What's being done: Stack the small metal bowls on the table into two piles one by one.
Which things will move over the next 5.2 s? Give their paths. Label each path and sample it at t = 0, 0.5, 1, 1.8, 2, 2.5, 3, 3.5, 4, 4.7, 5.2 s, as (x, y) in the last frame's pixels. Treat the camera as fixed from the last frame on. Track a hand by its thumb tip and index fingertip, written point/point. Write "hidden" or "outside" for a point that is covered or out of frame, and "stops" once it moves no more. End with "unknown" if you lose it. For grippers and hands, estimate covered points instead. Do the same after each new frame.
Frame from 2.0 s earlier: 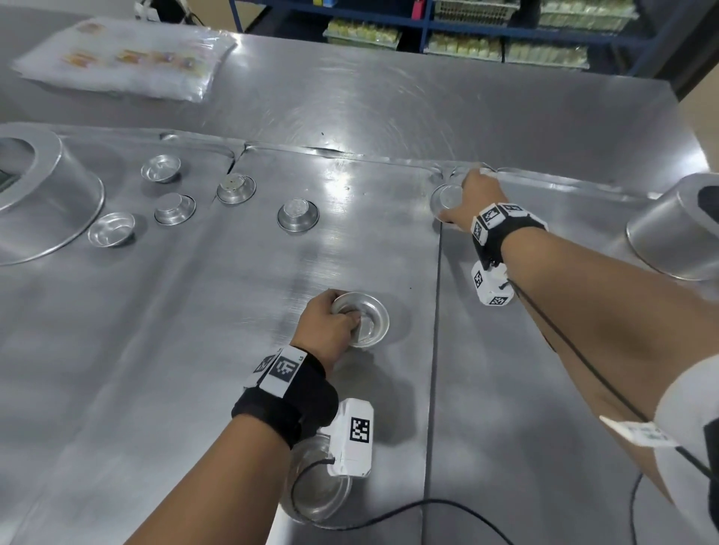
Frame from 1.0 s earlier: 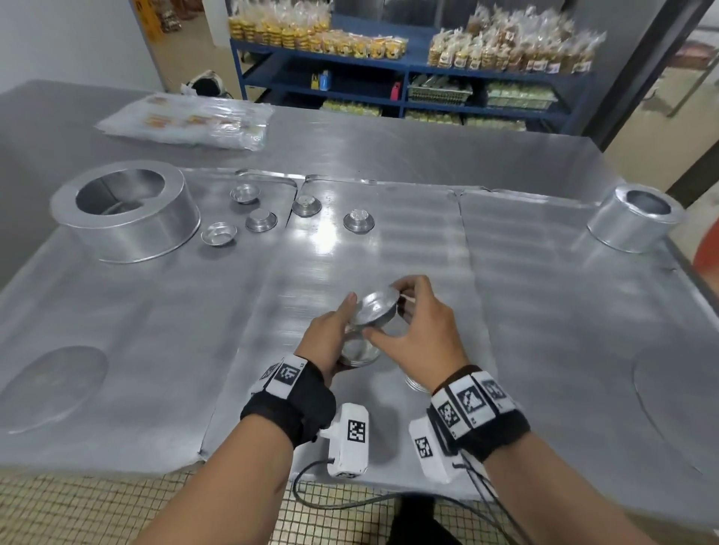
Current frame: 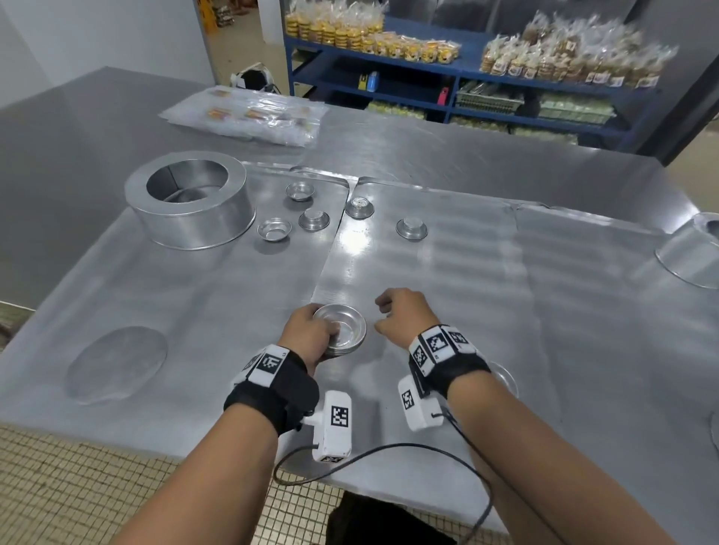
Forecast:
stack of small metal bowls: (340, 330) (329, 294) (328, 287) (290, 280) (280, 278) (272, 279) (251, 284) (212, 296) (154, 319) (150, 329) (170, 337)
small metal bowl: (340, 327) (329, 292) (328, 287) (290, 279) (280, 277) hidden hidden hidden hidden hidden hidden
small metal bowl: (411, 228) (411, 228) (407, 225) (335, 223) (306, 240) (270, 267) (253, 282) (213, 296) (156, 319) (151, 329) hidden
small metal bowl: (274, 229) (274, 229) (274, 229) (274, 229) (274, 229) (274, 229) (274, 229) (274, 229) (269, 228) (186, 271) (164, 331)
left hand: (334, 335)/(342, 317) (324, 298)/(330, 283) (323, 290)/(328, 278) (293, 275)/(295, 270) (281, 242)/(290, 264) (269, 272)/(276, 267) (245, 283)/(252, 273) (204, 296)/(210, 286) (148, 313)/(154, 310) (138, 305)/(151, 313) (169, 327)/(169, 323)
right hand: (382, 324)/(378, 302) (402, 249)/(412, 239) (399, 236)/(416, 221) (318, 236)/(343, 209) (290, 252)/(317, 225) (254, 282)/(279, 252) (268, 302)/(272, 267) (269, 260)/(286, 241) (251, 241)/(278, 224) (167, 294)/(182, 254) (133, 349)/(149, 310)

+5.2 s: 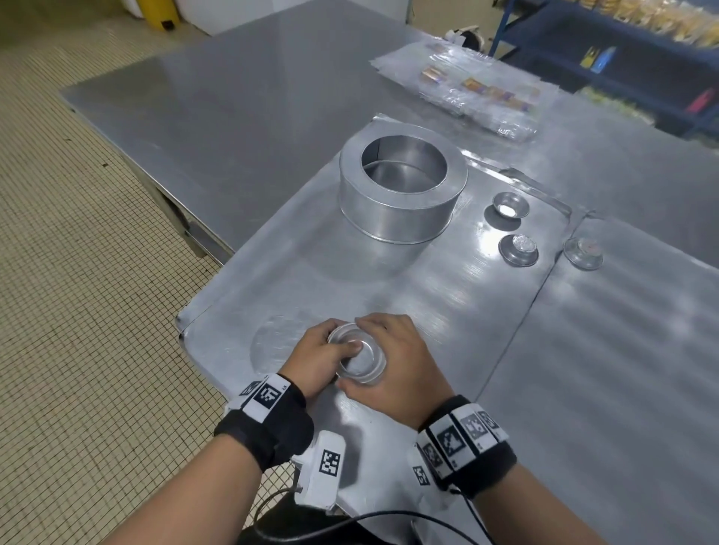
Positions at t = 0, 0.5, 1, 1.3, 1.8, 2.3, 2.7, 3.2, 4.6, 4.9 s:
stack of small metal bowls: (357, 356) (365, 347) (375, 334) (372, 330) (381, 332) (386, 345) (395, 335) (406, 330) (412, 326) (415, 327)
small metal bowl: (357, 352) (366, 345) (376, 333) (372, 329) (382, 331) hidden hidden hidden hidden hidden
small metal bowl: (519, 249) (519, 249) (512, 246) (513, 248) (485, 256) (413, 317) (398, 328) (407, 326) (413, 322) (415, 324)
small metal bowl: (584, 253) (584, 253) (584, 253) (584, 253) (584, 253) (584, 253) (584, 253) (584, 253) (562, 255) (509, 277)
left hand: (361, 347)/(358, 336) (362, 344)/(364, 333) (372, 331)/(374, 322) (369, 327)/(371, 317) (379, 329)/(383, 321) (397, 288)/(403, 313) (401, 324)/(401, 316) (405, 320)/(407, 315) (411, 318)/(416, 312) (419, 315)/(418, 315)
right hand: (340, 381)/(355, 329) (425, 332)/(428, 307) (501, 249)/(519, 241) (513, 250)/(535, 245) (468, 268)/(499, 239) (402, 348)/(439, 308) (400, 359)/(423, 322) (489, 311)/(488, 298) (544, 266)/(583, 240) (489, 295)/(527, 259)

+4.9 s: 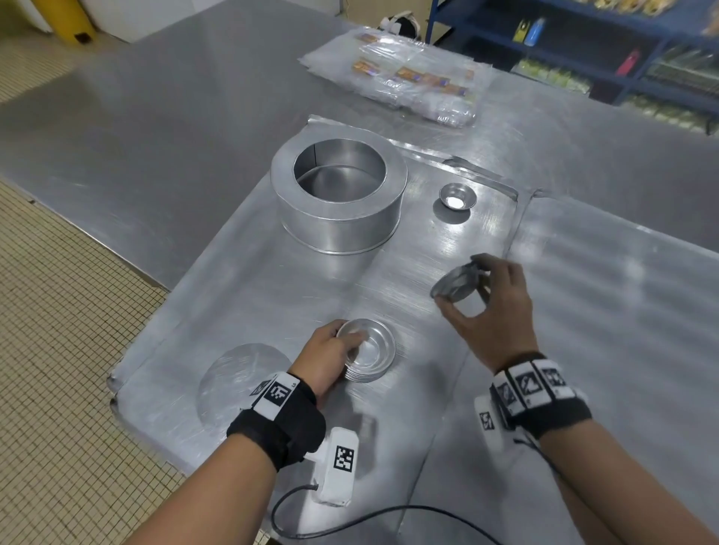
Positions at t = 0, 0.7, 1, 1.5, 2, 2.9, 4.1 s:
stack of small metal bowls: (367, 349) (365, 366) (363, 349) (366, 341) (367, 328) (352, 327) (357, 333)
small metal bowl: (456, 282) (371, 342) (363, 343) (367, 334) (368, 321) (351, 321) (355, 330)
small metal bowl: (457, 198) (457, 198) (457, 198) (457, 198) (457, 198) (442, 195) (404, 246)
left hand: (370, 335)/(370, 335) (375, 327)/(375, 331) (366, 341)/(366, 331) (362, 338)/(370, 325) (363, 329)/(370, 312) (350, 327)/(356, 310) (361, 317)/(363, 317)
right hand: (439, 303)/(471, 261) (362, 373)/(392, 324) (362, 375)/(381, 319) (406, 346)/(391, 314) (444, 223)/(461, 204) (454, 209)/(467, 209) (424, 253)/(423, 243)

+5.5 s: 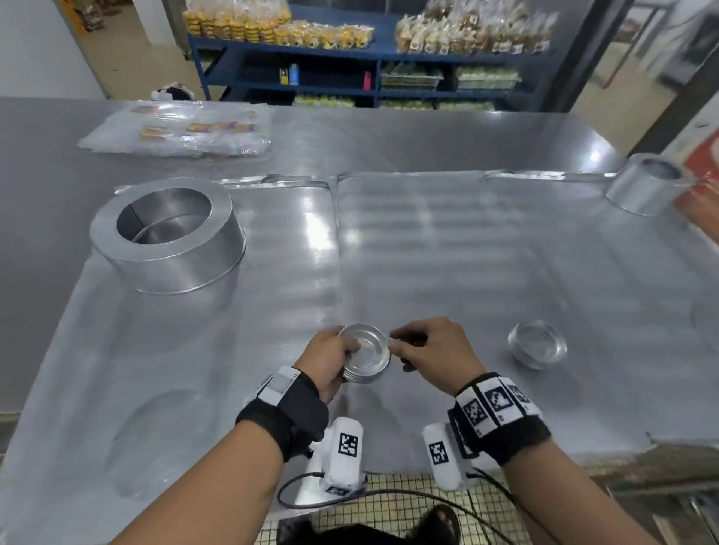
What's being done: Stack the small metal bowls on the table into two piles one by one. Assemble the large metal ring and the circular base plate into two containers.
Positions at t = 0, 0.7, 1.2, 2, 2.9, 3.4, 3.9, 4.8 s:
stack of small metal bowls: (364, 352) (475, 356) (483, 350) (438, 252) (400, 155) stops
stack of small metal bowls: (537, 344) (552, 343) (551, 342) (488, 241) (433, 154) (428, 156) stops
small metal bowl: (364, 348) (491, 354) (503, 347) (448, 243) (403, 149) (403, 153) (410, 144) hidden
left hand: (357, 350)/(367, 338) (472, 362)/(481, 349) (485, 356)/(485, 347) (438, 258)/(437, 251) (399, 156)/(396, 157) (402, 153)/(392, 160) (405, 154)/(396, 158) (224, 187)/(211, 182)
right hand: (391, 343)/(392, 336) (544, 344)/(550, 328) (547, 354)/(549, 348) (491, 252)/(496, 249) (435, 153)/(443, 160) (427, 153)/(442, 161) (444, 157)/(449, 158) (274, 190)/(296, 192)

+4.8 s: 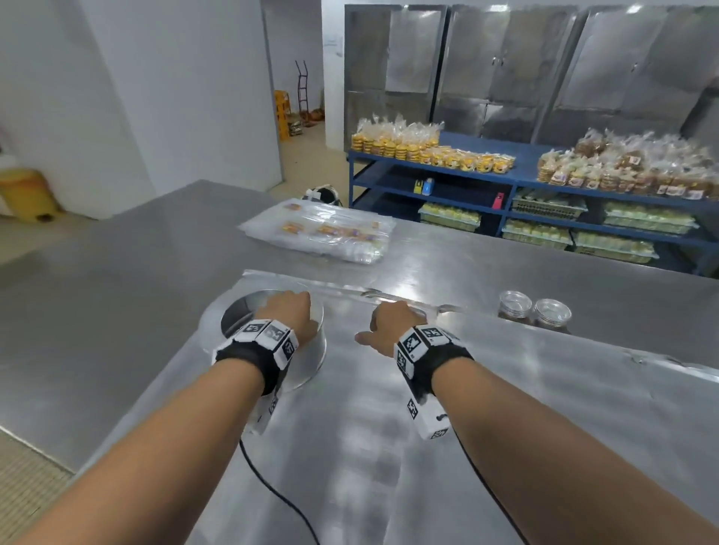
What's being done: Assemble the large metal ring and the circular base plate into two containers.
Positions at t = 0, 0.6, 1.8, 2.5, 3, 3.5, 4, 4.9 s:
large metal ring: (261, 335) (275, 344) (424, 406) outside outside outside outside outside
left hand: (312, 317)/(304, 306) (225, 327)/(211, 331) (355, 398)/(366, 422) (482, 536)/(483, 494) outside/(481, 541) outside/(466, 544) outside outside
right hand: (356, 334)/(379, 340) (296, 325)/(321, 314) (512, 462)/(545, 412) outside outside outside outside outside

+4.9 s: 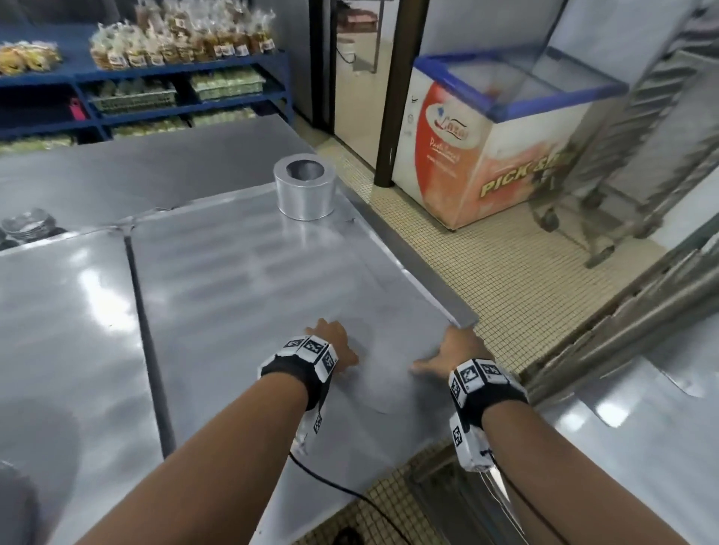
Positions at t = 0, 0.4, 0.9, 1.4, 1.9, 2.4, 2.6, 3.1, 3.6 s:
large circular metal base plate: (393, 354) (400, 352) (386, 324) (170, 305) outside outside outside outside outside
left hand: (356, 358)/(336, 341) (376, 358)/(336, 329) (359, 340)/(310, 311) (118, 333)/(28, 304) outside outside outside outside outside
right hand: (405, 370)/(440, 353) (417, 362)/(459, 342) (411, 345)/(465, 309) (197, 331)/(264, 276) outside outside outside outside outside

